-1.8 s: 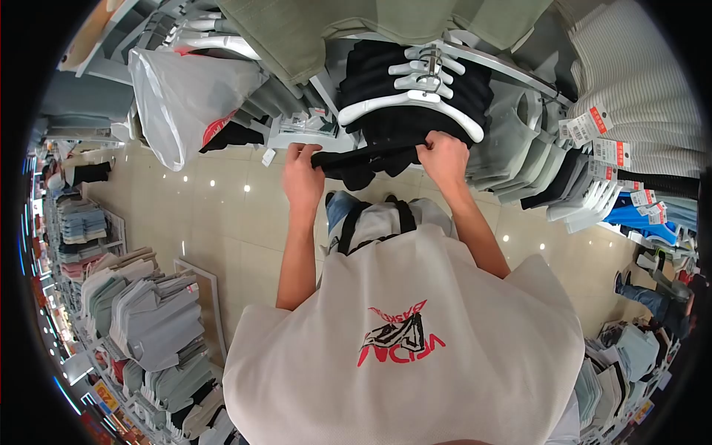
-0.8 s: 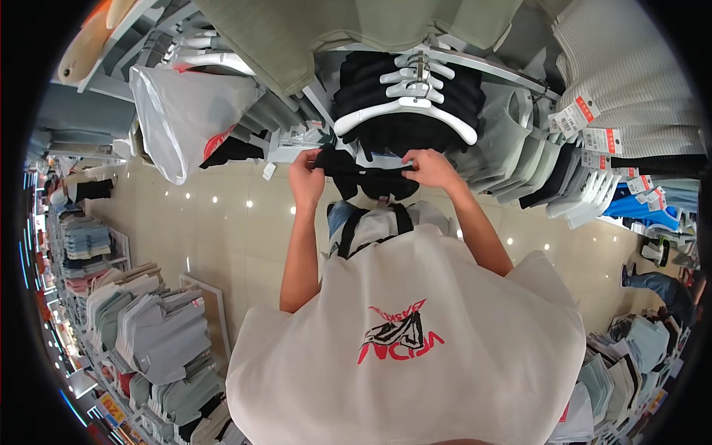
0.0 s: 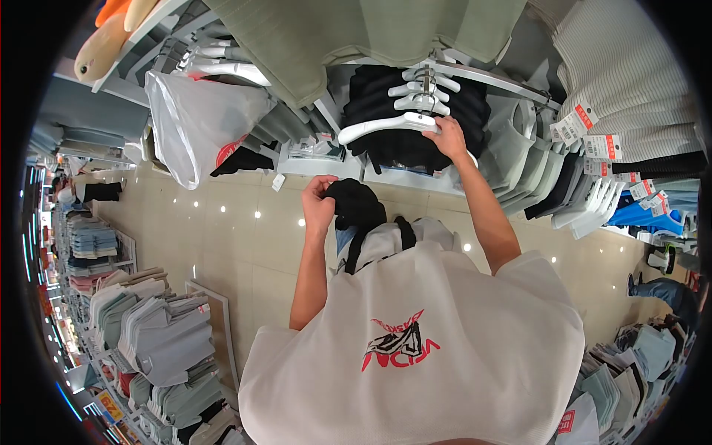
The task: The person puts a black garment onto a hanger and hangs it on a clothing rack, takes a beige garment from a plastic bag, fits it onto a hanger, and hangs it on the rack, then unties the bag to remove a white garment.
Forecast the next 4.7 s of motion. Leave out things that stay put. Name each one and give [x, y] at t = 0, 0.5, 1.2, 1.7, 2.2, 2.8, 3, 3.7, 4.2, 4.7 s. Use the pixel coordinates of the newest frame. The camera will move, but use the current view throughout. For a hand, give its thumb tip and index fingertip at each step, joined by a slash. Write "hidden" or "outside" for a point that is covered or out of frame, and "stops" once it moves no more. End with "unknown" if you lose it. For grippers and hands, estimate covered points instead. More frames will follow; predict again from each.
black garment: [356, 204] [349, 205] [304, 186] [230, 184] [213, 172] [234, 158] [245, 161] [252, 180] [251, 183] [261, 191]
white plastic hanger: [412, 121] [396, 137] [314, 157] [248, 159] [205, 165] [210, 149] [218, 154] [211, 168] [197, 177] [191, 185]
left hand: [330, 199]/[336, 180] [319, 191]/[318, 181] [291, 171]/[286, 166] [266, 171]/[264, 161] [243, 179]/[242, 164] [200, 160]/[189, 152] [209, 161]/[197, 145] [229, 178]/[224, 160] [236, 190]/[231, 167] [248, 199]/[250, 178]
right hand: [425, 135]/[434, 122] [429, 155]/[434, 146] [366, 172]/[373, 163] [294, 187]/[294, 178] [269, 176]/[266, 172] [276, 166]/[276, 159] [289, 171]/[283, 162] [282, 183]/[278, 176] [270, 190]/[267, 181] [271, 202]/[270, 191]

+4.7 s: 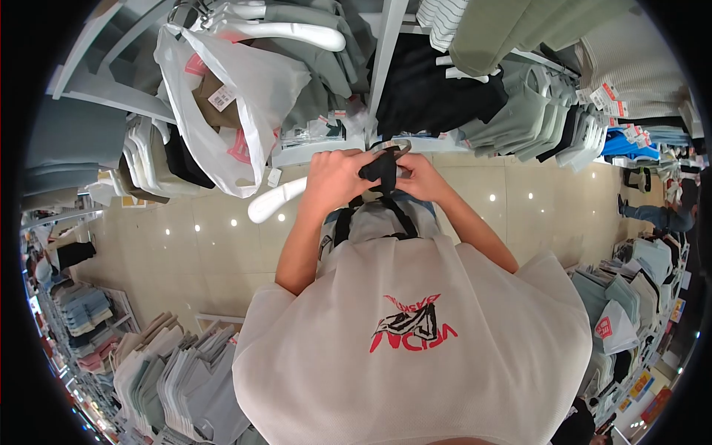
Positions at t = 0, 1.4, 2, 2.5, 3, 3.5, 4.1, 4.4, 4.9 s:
black garment: [382, 170] [349, 147] [362, 167] [376, 165] [367, 169] [348, 163] [350, 161] [352, 164] [379, 162]
white plastic hanger: [362, 167] [281, 150] [301, 148] [334, 141] [385, 138] [388, 138] [384, 144] [389, 142] [408, 140]
left hand: [374, 182]/[375, 155] [318, 158]/[293, 148] [336, 161]/[314, 150] [348, 163]/[341, 137] [325, 171]/[307, 139] [431, 352]/[422, 373] [447, 371]/[429, 371] [456, 374]/[427, 361] [332, 141]/[321, 142]
right hand: [390, 180]/[382, 169] [432, 119]/[428, 96] [408, 174]/[404, 125] [412, 164]/[412, 132] [426, 151]/[429, 128] [429, 152]/[431, 130] [427, 155]/[429, 136] [428, 153]/[431, 137] [442, 158]/[445, 133]

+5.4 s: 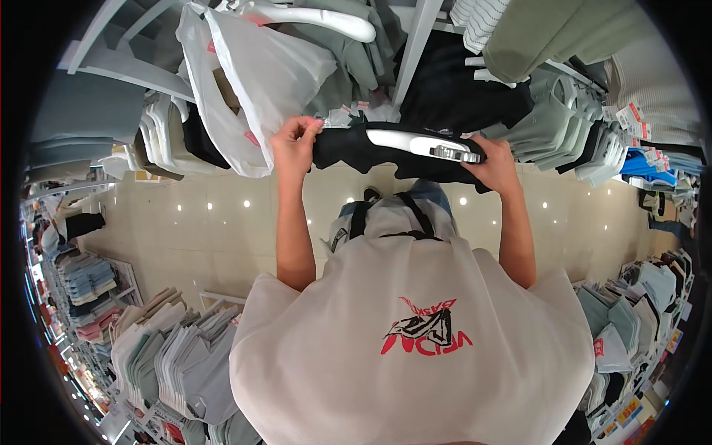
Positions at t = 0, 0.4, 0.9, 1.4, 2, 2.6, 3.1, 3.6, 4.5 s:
black garment: [384, 156] [385, 164] [388, 169] [392, 168] [397, 170] [377, 224] [357, 241] [396, 197] [528, 183]
white plastic hanger: [432, 147] [436, 149] [428, 153] [428, 155] [438, 147] [426, 234] [415, 239] [441, 214] [574, 172]
left hand: [318, 120]/[316, 123] [314, 114]/[319, 118] [303, 116]/[322, 120] [317, 125]/[321, 124] [330, 145]/[331, 152] [443, 175]/[426, 189] [426, 197]/[426, 203] [321, 155]/[301, 168] [414, 142]/[398, 160]
right hand: [464, 159]/[467, 140] [466, 160]/[468, 142] [461, 165]/[463, 143] [462, 168]/[465, 145] [461, 177]/[461, 154] [447, 242]/[440, 220] [428, 249]/[417, 229] [458, 228]/[452, 204] [580, 168]/[576, 168]

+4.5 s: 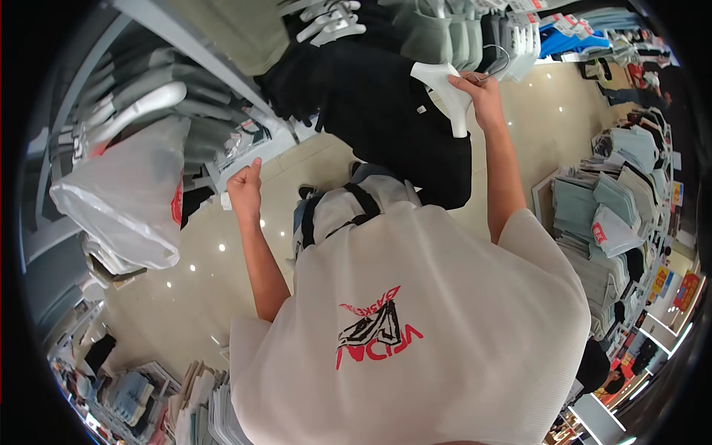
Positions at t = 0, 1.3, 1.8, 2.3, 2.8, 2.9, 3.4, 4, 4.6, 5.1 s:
black garment: [395, 128] [392, 116] [387, 117] [379, 126] [388, 132] [385, 131] [394, 113] [356, 87] [339, 83] [339, 83]
white plastic hanger: [447, 87] [416, 70] [414, 71] [413, 80] [418, 81] [419, 78] [404, 73] [350, 46] [336, 45] [339, 45]
left hand: [256, 160]/[250, 186] [330, 154]/[336, 155] [282, 151]/[297, 172] [267, 145]/[283, 148] [244, 151]/[261, 152] [246, 151]/[261, 151] [284, 139]/[286, 164] [319, 143]/[314, 167] [324, 160]/[320, 181] [320, 176]/[316, 191]
right hand: [452, 79]/[450, 80] [429, 69]/[427, 61] [428, 71]/[424, 61] [426, 80]/[422, 70] [436, 85]/[433, 78] [439, 83]/[436, 76] [418, 76]/[414, 65] [359, 45]/[357, 35] [344, 47]/[340, 37] [347, 45]/[343, 35]

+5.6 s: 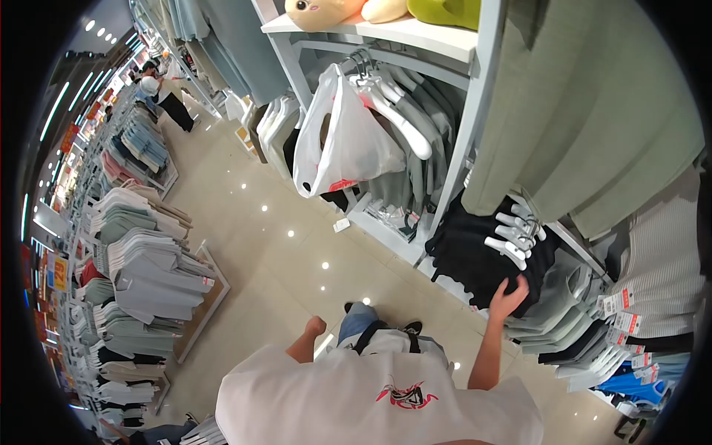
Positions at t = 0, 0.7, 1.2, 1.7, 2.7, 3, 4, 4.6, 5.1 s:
left hand: [322, 325]/[322, 328] [324, 283]/[326, 285] [291, 277]/[291, 283] [301, 253]/[302, 251] [279, 211]/[277, 214] [285, 222]/[284, 228] [277, 218]/[274, 221] stops
right hand: [508, 280]/[520, 277] [403, 285]/[404, 287] [350, 249]/[354, 251] [290, 129]/[289, 131] [324, 136]/[342, 118] [325, 134]/[344, 118] [327, 132]/[345, 121] [321, 143]/[340, 130] [325, 140]/[337, 133]

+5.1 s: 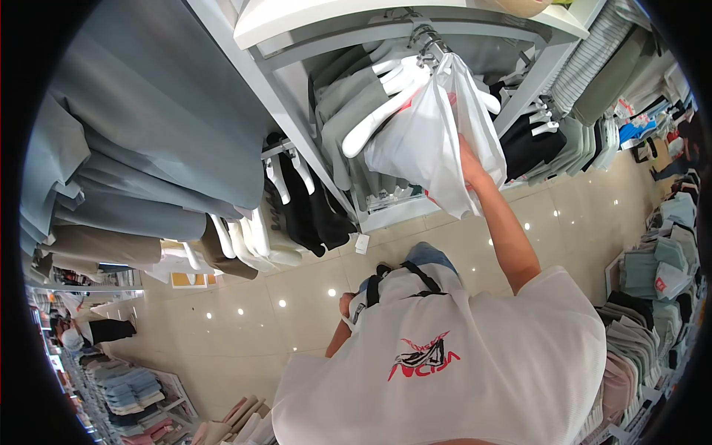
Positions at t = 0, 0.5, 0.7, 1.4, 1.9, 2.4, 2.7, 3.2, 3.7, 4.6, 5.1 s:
beige garment: hidden [451, 145] [470, 135] [443, 201] [343, 267] [347, 294] [346, 294] [337, 354] [279, 349] [209, 335] [204, 332]
left hand: [360, 294]/[360, 296] [359, 294]/[357, 298] [359, 294]/[355, 299] [357, 230]/[358, 240] [364, 225]/[374, 235] [372, 235]/[385, 241] [384, 252]/[393, 263] [366, 319]/[374, 327] [255, 309]/[270, 317] [153, 294]/[155, 297] [145, 295]/[146, 296]
right hand: [438, 159]/[437, 142] [451, 141]/[463, 122] [486, 137]/[497, 109] [488, 222]/[494, 160] [349, 316]/[339, 312] [382, 344]/[347, 330] [354, 404]/[340, 400] outside [264, 402]/[257, 405] [230, 332]/[237, 338] [217, 337]/[215, 330]

